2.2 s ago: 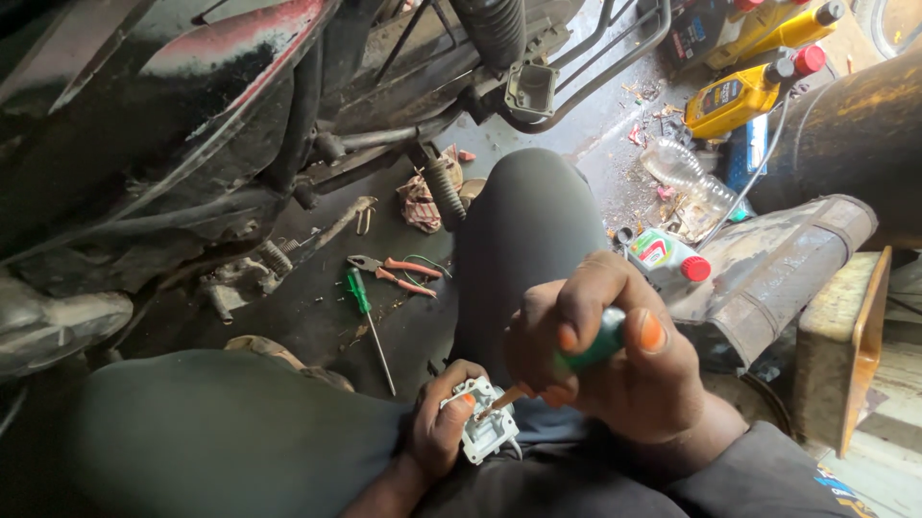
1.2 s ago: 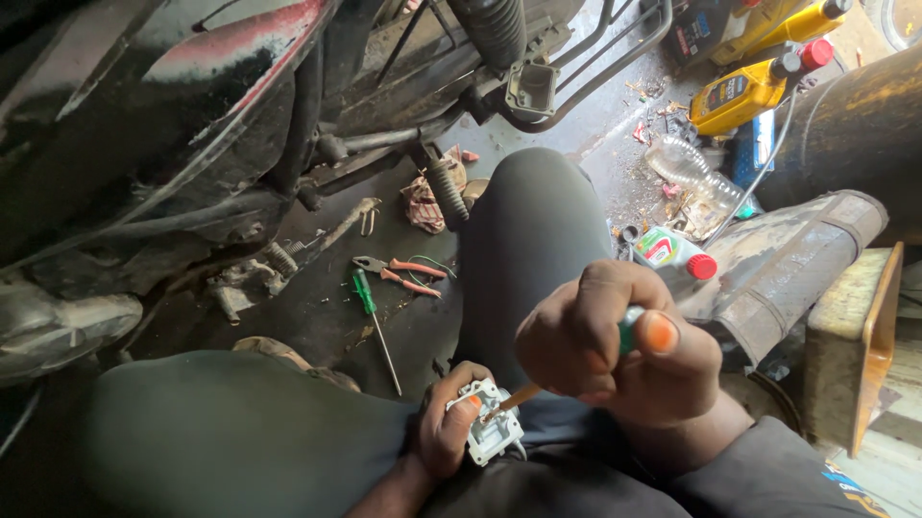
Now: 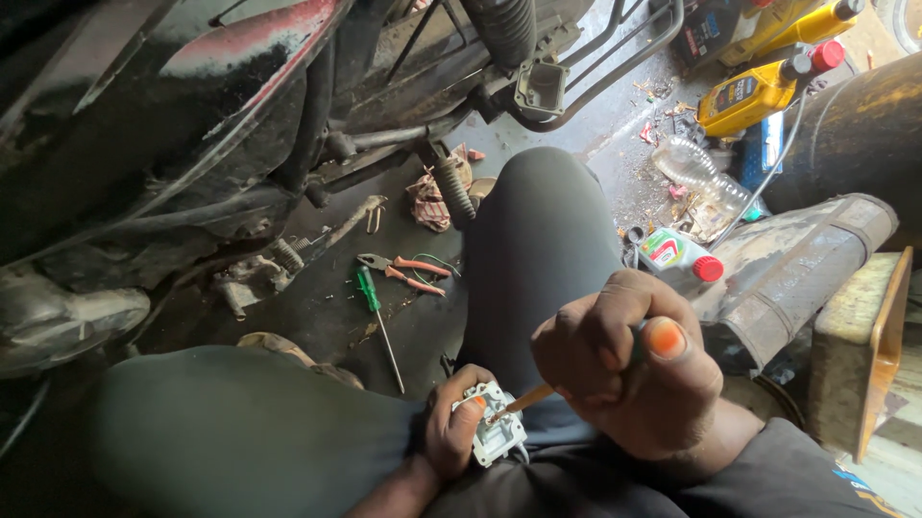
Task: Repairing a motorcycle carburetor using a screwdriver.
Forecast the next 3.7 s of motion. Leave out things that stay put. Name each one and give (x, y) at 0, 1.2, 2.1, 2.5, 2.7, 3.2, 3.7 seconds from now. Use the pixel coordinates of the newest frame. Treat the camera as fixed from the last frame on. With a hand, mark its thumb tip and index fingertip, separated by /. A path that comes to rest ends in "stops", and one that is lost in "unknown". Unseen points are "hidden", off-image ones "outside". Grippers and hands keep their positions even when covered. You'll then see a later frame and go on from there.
green-handled screwdriver with orange shaft: (579, 374) (579, 369) (600, 409) (577, 388) (581, 388) (592, 385) (598, 389)
right hand: (674, 332)/(627, 360) (678, 324)/(630, 354) (725, 394)/(659, 444) (693, 343)/(640, 392) (706, 330)/(640, 388) (690, 343)/(643, 378) (684, 352)/(634, 387)

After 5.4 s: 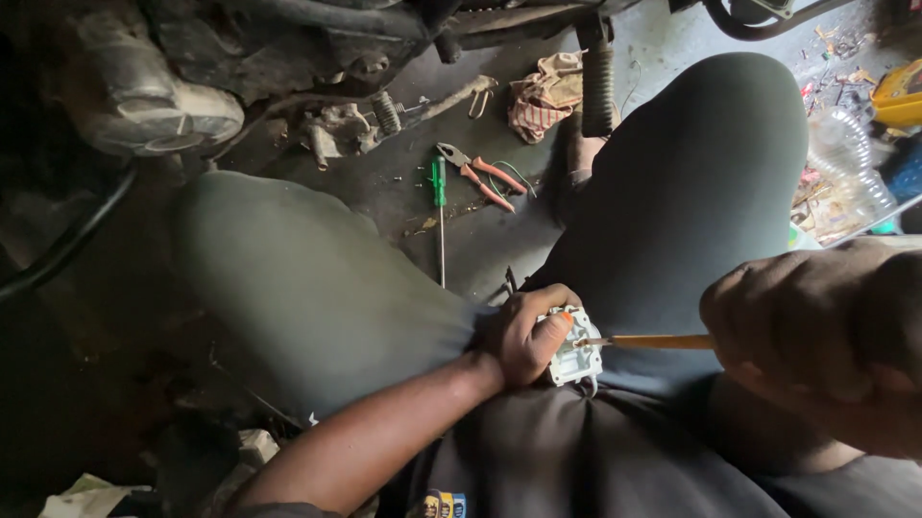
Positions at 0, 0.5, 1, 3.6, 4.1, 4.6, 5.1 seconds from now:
silver carburetor body: (572, 350) (569, 345) (513, 319) hidden hidden (208, 221) (212, 225)
green-handled screwdriver with orange shaft: (735, 342) (773, 336) (832, 326) hidden hidden (301, 329) (301, 329)
cream plastic carburetor float: hidden hidden hidden hidden hidden outside (113, 157)
left hand: (569, 320)/(575, 317) (561, 318)/(569, 313) (486, 297)/(509, 271) unknown

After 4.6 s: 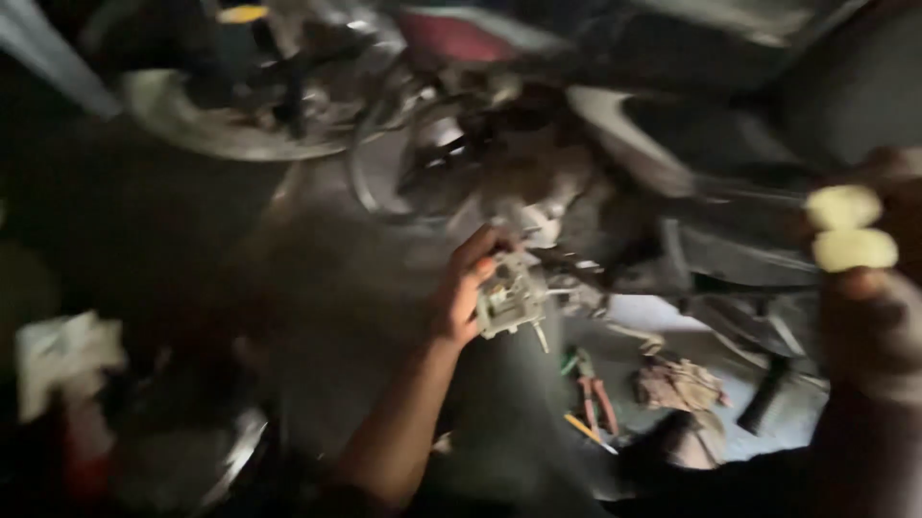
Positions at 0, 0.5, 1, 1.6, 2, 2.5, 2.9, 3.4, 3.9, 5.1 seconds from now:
silver carburetor body: (511, 295) (512, 299) (516, 279) (537, 274) (542, 281) (540, 275) (528, 303) (541, 327) (545, 327) (531, 325)
cream plastic carburetor float: (850, 230) (575, 263) (563, 267) (547, 268) (548, 274) (514, 266) (498, 269) (521, 298) (535, 306) (546, 308)
left hand: (490, 262)/(512, 250) (498, 248)/(533, 258) (499, 273)/(503, 234) (541, 303)/(526, 252) (549, 293)/(533, 252) (500, 273)/(516, 232) (484, 271)/(511, 237) (511, 296)/(539, 267) (509, 298)/(550, 263) (535, 347)/(533, 275)
right hand: outside/(906, 186) (592, 287)/(592, 232) (563, 294)/(587, 246) (518, 294)/(562, 250) (515, 293)/(561, 259) (525, 304)/(558, 238) (502, 342)/(553, 264) (533, 367)/(572, 268) (531, 346)/(565, 281) (544, 343)/(566, 291)

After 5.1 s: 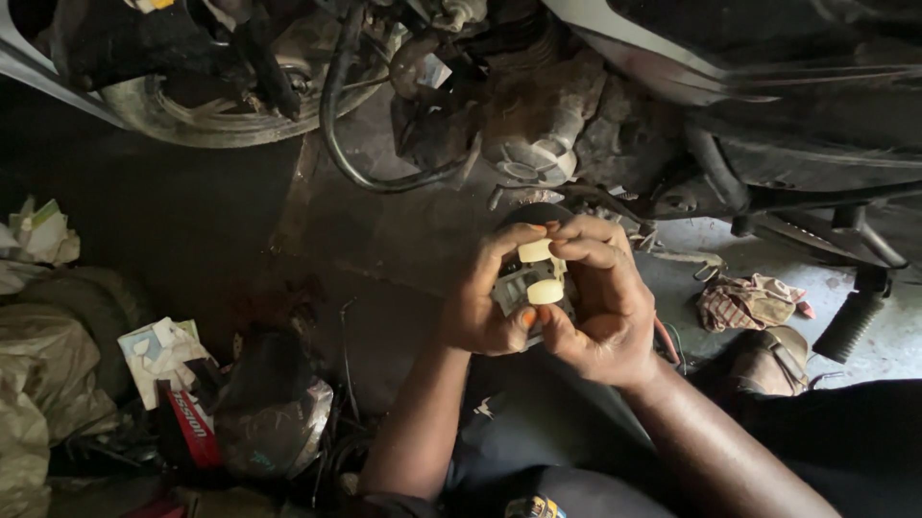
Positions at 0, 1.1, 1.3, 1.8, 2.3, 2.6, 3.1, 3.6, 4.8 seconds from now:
cream plastic carburetor float: (543, 270) (482, 257) (496, 251) (503, 274) (518, 281) (518, 282) (531, 289) (531, 292) (503, 289)
left hand: (536, 316)/(531, 232) (472, 297)/(464, 219) (487, 291)/(480, 215) (483, 318)/(490, 235) (498, 321)/(504, 238) (506, 324)/(501, 235) (547, 333)/(514, 240) (534, 333)/(519, 252) (515, 326)/(495, 251)
right hand: (541, 313)/(561, 250) (515, 301)/(535, 233) (515, 305)/(537, 233) (530, 317)/(530, 231) (543, 302)/(544, 265) (551, 301)/(553, 269) (560, 301)/(564, 275) (561, 304)/(562, 278) unknown

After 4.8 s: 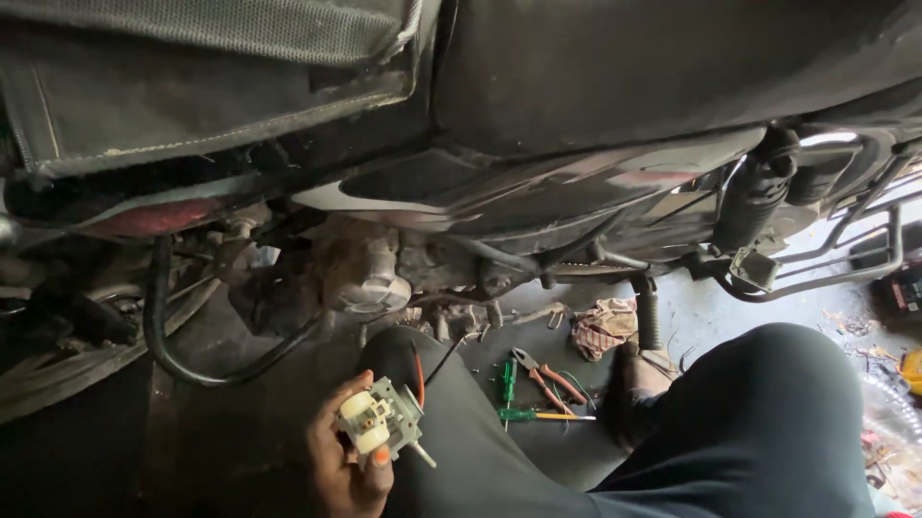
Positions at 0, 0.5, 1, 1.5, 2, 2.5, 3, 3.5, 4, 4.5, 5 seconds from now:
silver carburetor body: (388, 420) (377, 426) (377, 437) (368, 428) (354, 423) (365, 420) (370, 422) (370, 429) (355, 441) (359, 444) (356, 448)
cream plastic carburetor float: (366, 422) (355, 427) (355, 440) (345, 433) (331, 425) (343, 420) (341, 425) (363, 426) (351, 433) stops
left hand: (386, 450)/(349, 390) (375, 458)/(338, 394) (377, 463)/(351, 400) (344, 435)/(331, 399) (313, 436)/(328, 418) (357, 439)/(345, 386) (365, 447)/(326, 395) (385, 448)/(335, 398) (380, 461)/(319, 416) (386, 463)/(332, 409) (380, 466)/(330, 412)

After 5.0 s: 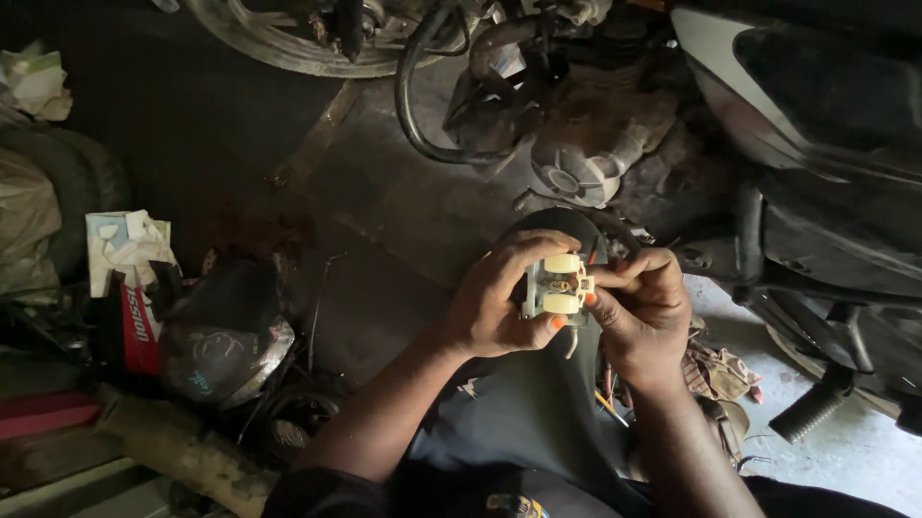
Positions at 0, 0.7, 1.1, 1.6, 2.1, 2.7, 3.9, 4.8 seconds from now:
cream plastic carburetor float: (565, 283) (565, 282) (556, 271) (553, 265) (554, 268) (558, 269) (564, 280) (568, 280)
left hand: (566, 323)/(560, 243) (565, 323)/(559, 242) (557, 315)/(550, 233) (557, 303)/(548, 224) (558, 304)/(549, 231) (560, 302)/(553, 231) (575, 315)/(548, 243) (571, 322)/(554, 245)
right hand: (593, 295)/(624, 273) (588, 297)/(628, 277) (589, 293)/(630, 267) (561, 319)/(596, 254) (561, 317)/(596, 252) (561, 317)/(598, 253) (584, 300)/(607, 279) (586, 293)/(604, 287)

